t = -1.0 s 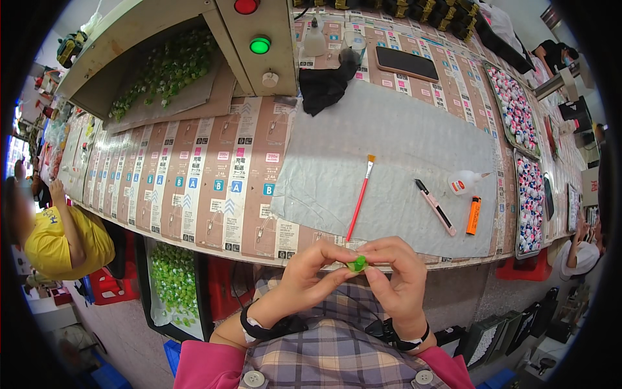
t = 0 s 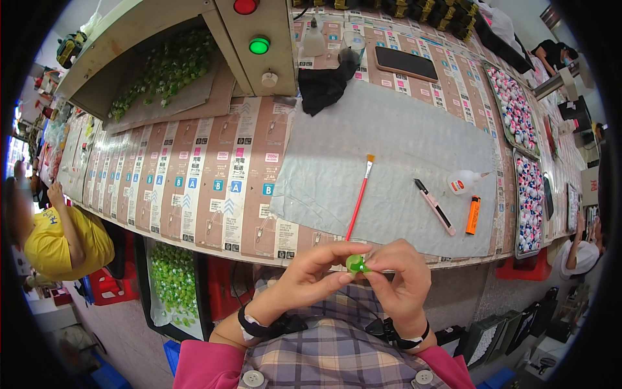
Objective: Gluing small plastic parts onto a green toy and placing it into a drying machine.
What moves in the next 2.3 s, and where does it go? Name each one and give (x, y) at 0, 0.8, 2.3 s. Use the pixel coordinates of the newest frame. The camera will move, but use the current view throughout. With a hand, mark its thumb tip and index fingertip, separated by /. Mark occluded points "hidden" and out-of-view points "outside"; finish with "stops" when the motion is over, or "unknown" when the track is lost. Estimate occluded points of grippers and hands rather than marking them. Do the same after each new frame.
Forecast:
small green plastic toy: (357, 264) (351, 275) (347, 257)
white glue bottle with red label: (465, 181) (465, 181) (435, 268)
left hand: (351, 277)/(364, 246) (347, 281)/(356, 267) (349, 269)/(352, 251)
right hand: (364, 271)/(371, 262) (363, 273)/(369, 262) (438, 294)/(433, 253)

